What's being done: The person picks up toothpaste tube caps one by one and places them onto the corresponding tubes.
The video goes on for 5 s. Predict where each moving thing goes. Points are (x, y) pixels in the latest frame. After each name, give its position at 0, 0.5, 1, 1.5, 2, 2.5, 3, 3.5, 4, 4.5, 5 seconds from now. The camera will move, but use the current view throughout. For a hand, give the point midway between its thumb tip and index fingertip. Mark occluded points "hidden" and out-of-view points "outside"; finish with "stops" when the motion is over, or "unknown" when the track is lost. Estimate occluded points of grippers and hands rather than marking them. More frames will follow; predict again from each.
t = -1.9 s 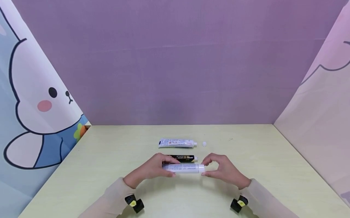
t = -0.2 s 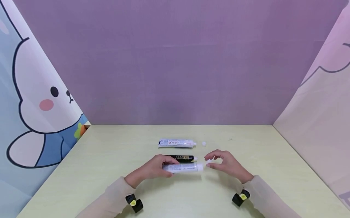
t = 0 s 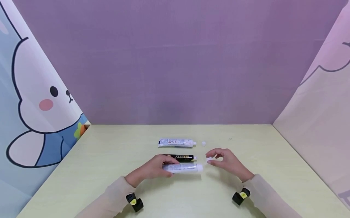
white toothpaste tube with cap: (181, 168) (180, 172) (179, 172) (180, 173) (180, 176) stops
left hand: (175, 171) (174, 174) (173, 175) (174, 176) (173, 178) (173, 177) (173, 177) (172, 178) (172, 178) (172, 177) (174, 170)

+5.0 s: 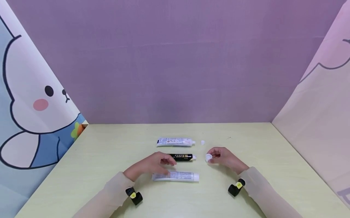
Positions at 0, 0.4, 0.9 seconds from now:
left hand: (172, 170) (173, 160) (174, 156)

